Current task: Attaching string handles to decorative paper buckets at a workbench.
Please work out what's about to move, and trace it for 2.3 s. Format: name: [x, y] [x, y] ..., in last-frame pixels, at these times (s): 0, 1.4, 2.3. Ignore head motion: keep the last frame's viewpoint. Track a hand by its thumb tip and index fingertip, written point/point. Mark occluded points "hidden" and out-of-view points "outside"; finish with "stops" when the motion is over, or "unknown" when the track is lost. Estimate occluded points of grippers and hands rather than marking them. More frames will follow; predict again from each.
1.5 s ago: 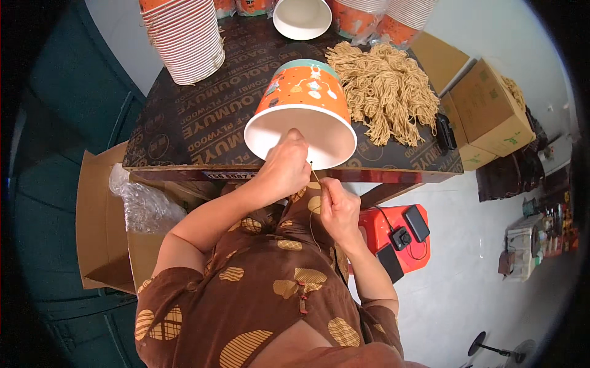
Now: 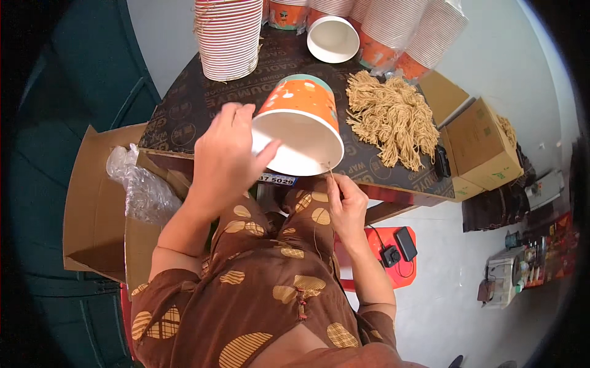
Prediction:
orange decorated paper bucket: [297, 125] [326, 135] [330, 135]
tan string handle: [330, 180] [337, 199] [318, 199]
left hand: [265, 138]/[254, 106] [289, 157]/[285, 147] [304, 165]/[314, 188]
right hand: [331, 179]/[331, 177] [314, 234]/[315, 236] [305, 249]/[299, 247]

